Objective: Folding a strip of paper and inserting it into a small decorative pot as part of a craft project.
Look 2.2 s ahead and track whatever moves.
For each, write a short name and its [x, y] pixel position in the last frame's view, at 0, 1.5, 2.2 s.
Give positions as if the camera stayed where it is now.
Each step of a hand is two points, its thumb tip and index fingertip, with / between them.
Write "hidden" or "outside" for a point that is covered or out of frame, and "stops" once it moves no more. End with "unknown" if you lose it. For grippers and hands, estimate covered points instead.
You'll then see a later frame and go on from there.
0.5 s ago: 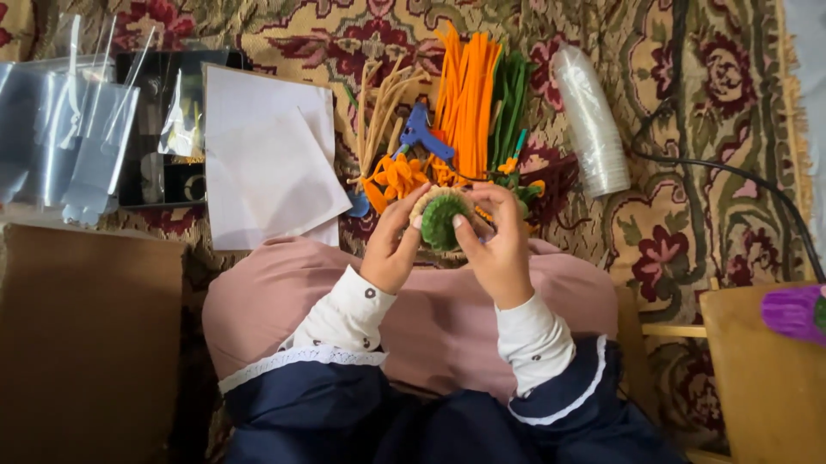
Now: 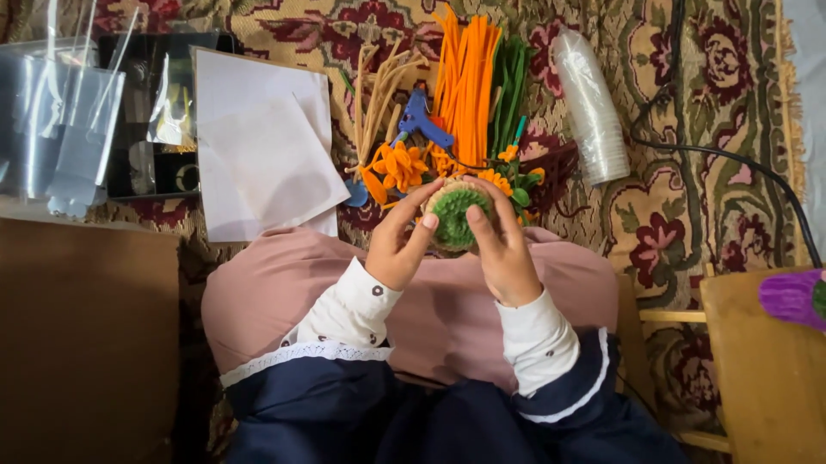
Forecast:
left hand: [436, 215]/[443, 179] [457, 219]/[455, 193] [456, 214]/[445, 171]
right hand: [472, 211]/[465, 182] [470, 219]/[471, 196] [459, 223]/[484, 171]

